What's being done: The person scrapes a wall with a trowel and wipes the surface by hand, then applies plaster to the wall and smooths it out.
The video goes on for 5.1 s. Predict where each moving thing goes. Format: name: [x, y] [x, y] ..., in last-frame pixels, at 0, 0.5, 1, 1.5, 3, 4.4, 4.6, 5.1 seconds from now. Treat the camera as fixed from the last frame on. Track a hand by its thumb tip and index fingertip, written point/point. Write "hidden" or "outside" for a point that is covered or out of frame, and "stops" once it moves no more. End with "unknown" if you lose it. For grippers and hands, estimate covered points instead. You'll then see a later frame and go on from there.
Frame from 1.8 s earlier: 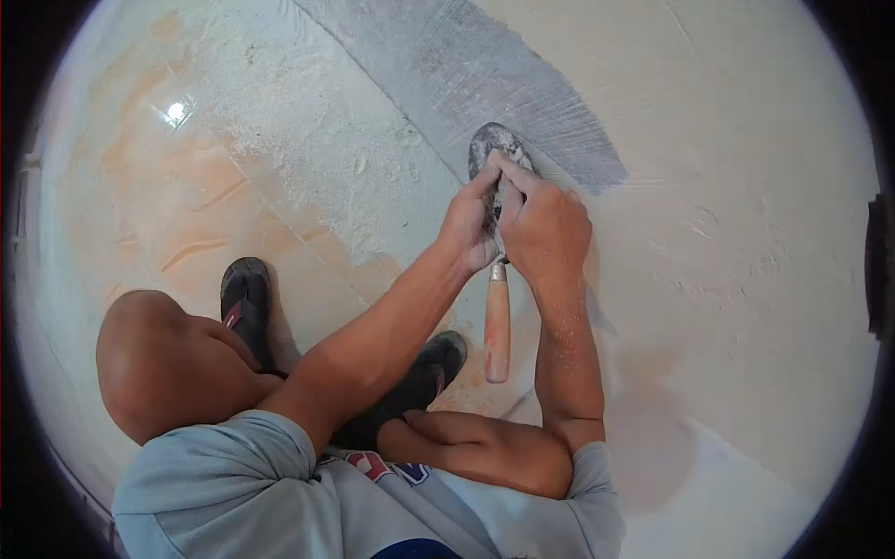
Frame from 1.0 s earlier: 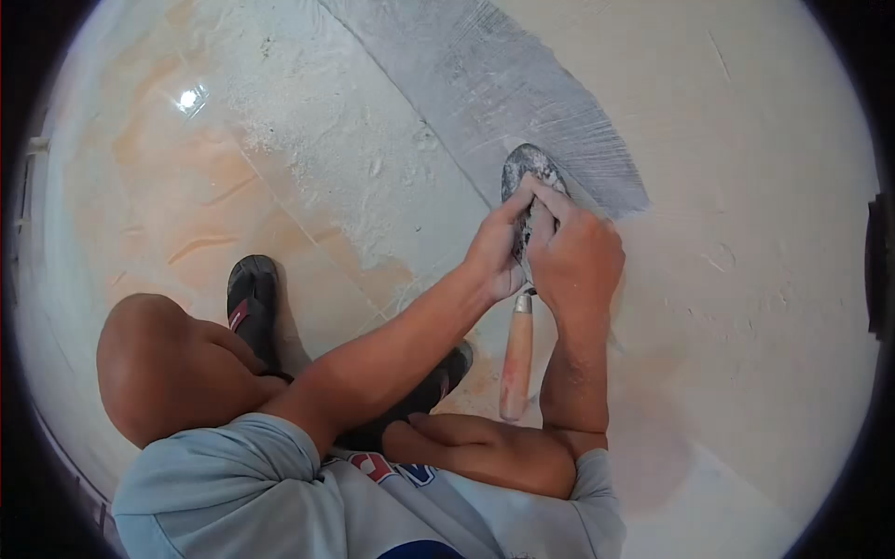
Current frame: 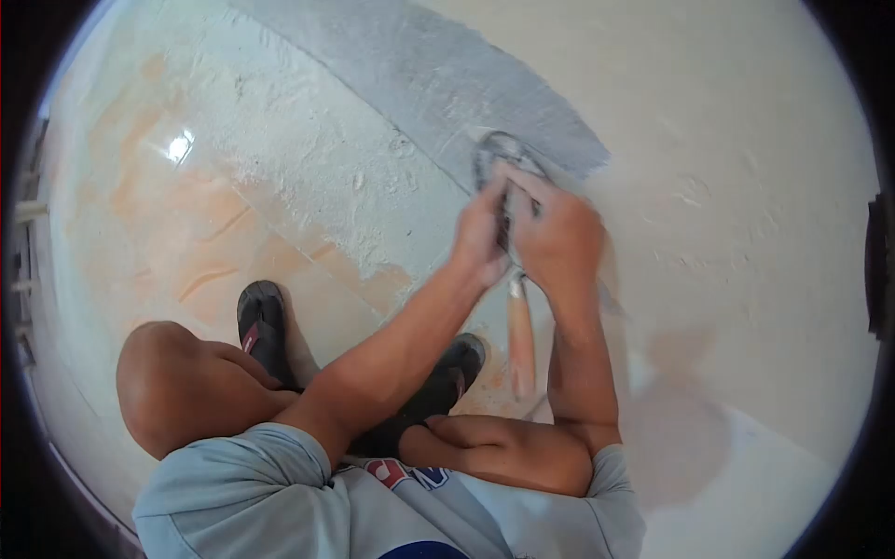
metal trowel with wooden handle: [508, 218] [556, 268] [559, 271] [556, 269] [557, 271] stops
left hand: [500, 176]/[528, 180] [548, 212]/[567, 221] [553, 218]/[571, 221] [551, 215]/[571, 220] [547, 214]/[569, 221] [558, 216]/[577, 223] [563, 217]/[577, 223] [553, 217]/[576, 225]
right hand: [522, 188]/[508, 170] [571, 253]/[578, 242] [582, 260]/[588, 225] [581, 257]/[586, 221] [586, 248]/[582, 219] [578, 248]/[579, 217] stops

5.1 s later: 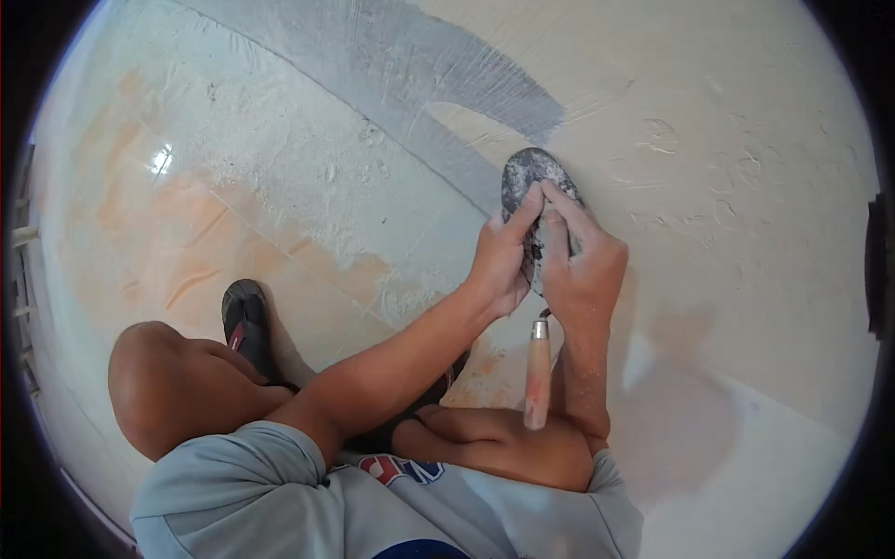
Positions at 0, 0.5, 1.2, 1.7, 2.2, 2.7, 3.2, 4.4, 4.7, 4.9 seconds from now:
metal trowel with wooden handle: [538, 246] [535, 244] [512, 225] [531, 241] [538, 241] [524, 237] [517, 233] [525, 231] [543, 246] [535, 259]
left hand: [525, 186]/[551, 194] [528, 190]/[544, 194] [512, 179]/[530, 183] [523, 182]/[539, 189] [517, 179]/[540, 187] [516, 182]/[540, 190] [506, 178]/[538, 189] [503, 166]/[529, 173] [530, 191]/[545, 200] [524, 202]/[540, 207]
right hand: [553, 206]/[544, 180] [553, 211]/[545, 187] [531, 194]/[522, 174] [550, 204]/[540, 179] [554, 209]/[565, 180] [547, 210]/[536, 200] [547, 212]/[535, 200] [556, 209]/[580, 166] [550, 230]/[567, 215] [536, 219]/[558, 230]

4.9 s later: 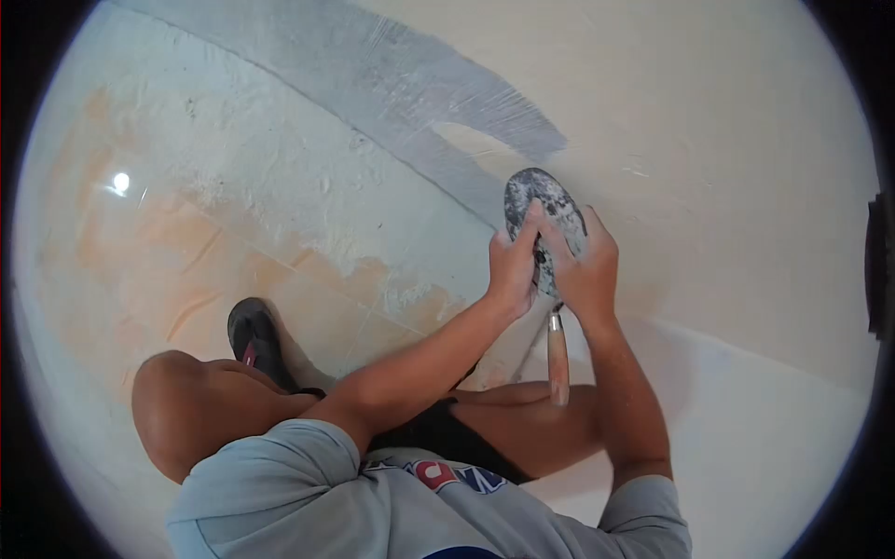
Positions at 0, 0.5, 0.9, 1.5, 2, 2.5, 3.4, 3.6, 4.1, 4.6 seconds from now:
metal trowel with wooden handle: [545, 252] [540, 244] [537, 242] [533, 239] [517, 230] [514, 228] [507, 222] [503, 221] [515, 230] [513, 227]
left hand: [533, 207]/[542, 209] [532, 195]/[532, 195] [538, 192]/[533, 188] [521, 189]/[522, 186] [507, 181]/[514, 181] [515, 191]/[517, 188] [498, 174]/[506, 176] [496, 172]/[500, 174] [504, 177]/[511, 179] [501, 176]/[513, 178]
right hand: [548, 222]/[561, 227] [546, 212]/[556, 216] [546, 210]/[559, 197] [548, 206]/[561, 179] [528, 197]/[543, 173] [531, 200]/[545, 174] [520, 192]/[532, 164] [514, 186]/[528, 160] [525, 194]/[540, 168] [525, 192]/[538, 166]

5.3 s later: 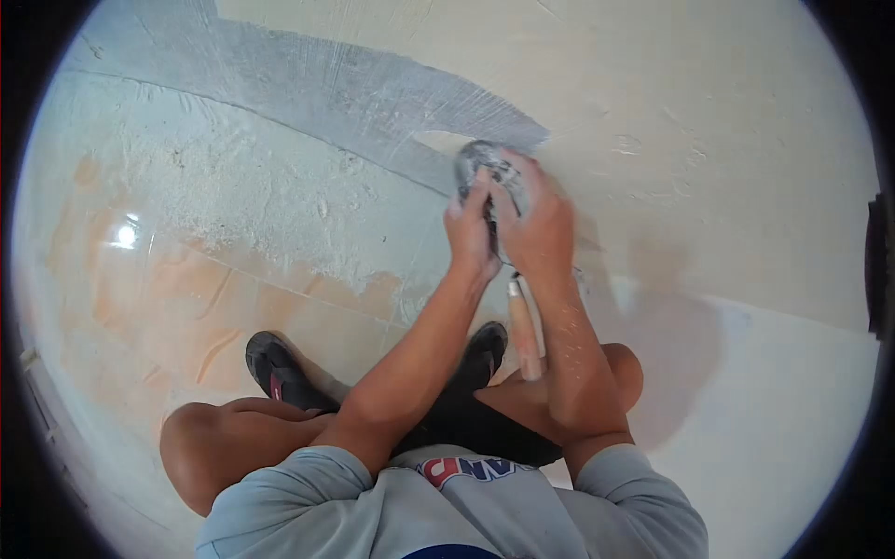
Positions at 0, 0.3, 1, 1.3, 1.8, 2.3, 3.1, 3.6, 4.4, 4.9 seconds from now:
metal trowel with wooden handle: [495, 218] [500, 223] [483, 213] [476, 210] [485, 215] [480, 210] [477, 209] [483, 211] [478, 205] [472, 205]
left hand: [481, 175]/[492, 173] [485, 176]/[499, 173] [465, 168]/[489, 164] [465, 166]/[481, 165] [467, 169]/[482, 169] [467, 166]/[480, 164] [456, 165]/[479, 160] [463, 167]/[490, 160] stops

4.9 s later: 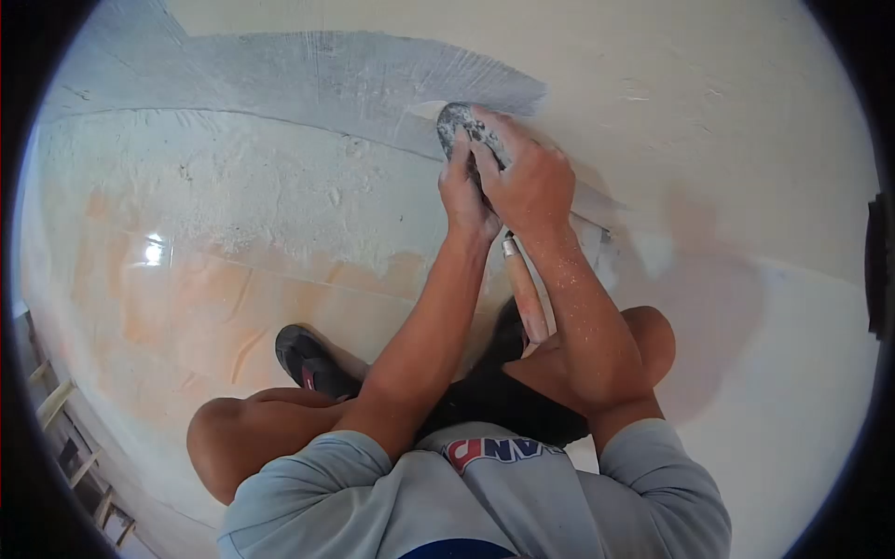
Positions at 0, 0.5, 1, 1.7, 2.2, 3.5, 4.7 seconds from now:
metal trowel with wooden handle: [478, 176] [506, 184] [496, 179] [488, 176] [490, 178] [496, 180] [481, 178]
left hand: [459, 136]/[494, 126] [483, 138]/[502, 134] [475, 131]/[497, 128] [464, 141]/[480, 135] [463, 140]/[476, 136] [466, 138]/[480, 137] [459, 142]/[475, 140]
right hand: [483, 149]/[487, 119] [502, 147]/[507, 115] [505, 149]/[511, 119] [481, 137]/[484, 107] [485, 147]/[486, 106] [490, 147]/[494, 111] [474, 147]/[477, 113]

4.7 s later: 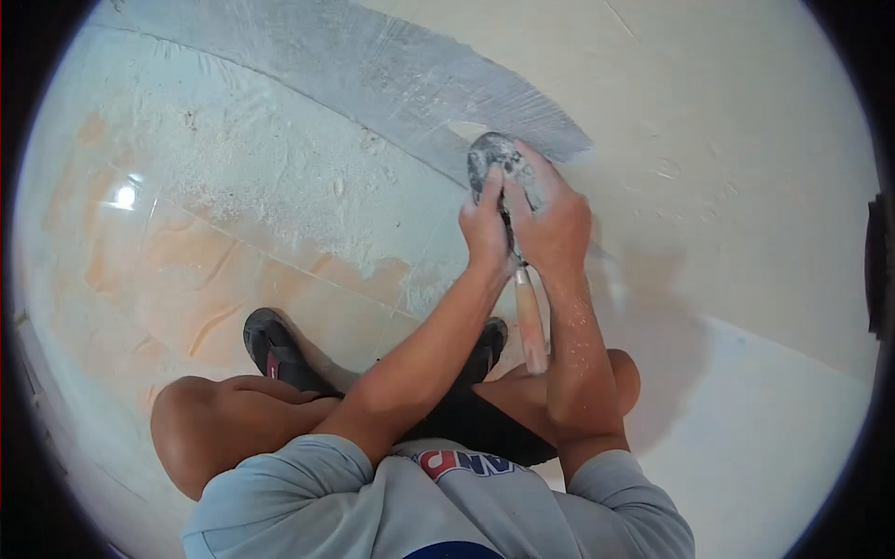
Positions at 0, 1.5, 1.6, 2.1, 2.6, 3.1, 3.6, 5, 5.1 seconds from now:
metal trowel with wooden handle: [506, 210] [488, 201] [500, 207] [504, 211] [510, 211] [522, 214] [503, 204] [519, 219] [500, 209]
right hand: [512, 181]/[522, 148] [493, 176]/[505, 144] [501, 175]/[513, 141] [510, 183]/[522, 148] [517, 177]/[525, 142] [527, 182]/[536, 148] [520, 179]/[527, 148] [521, 184]/[531, 149] [507, 177]/[517, 142]

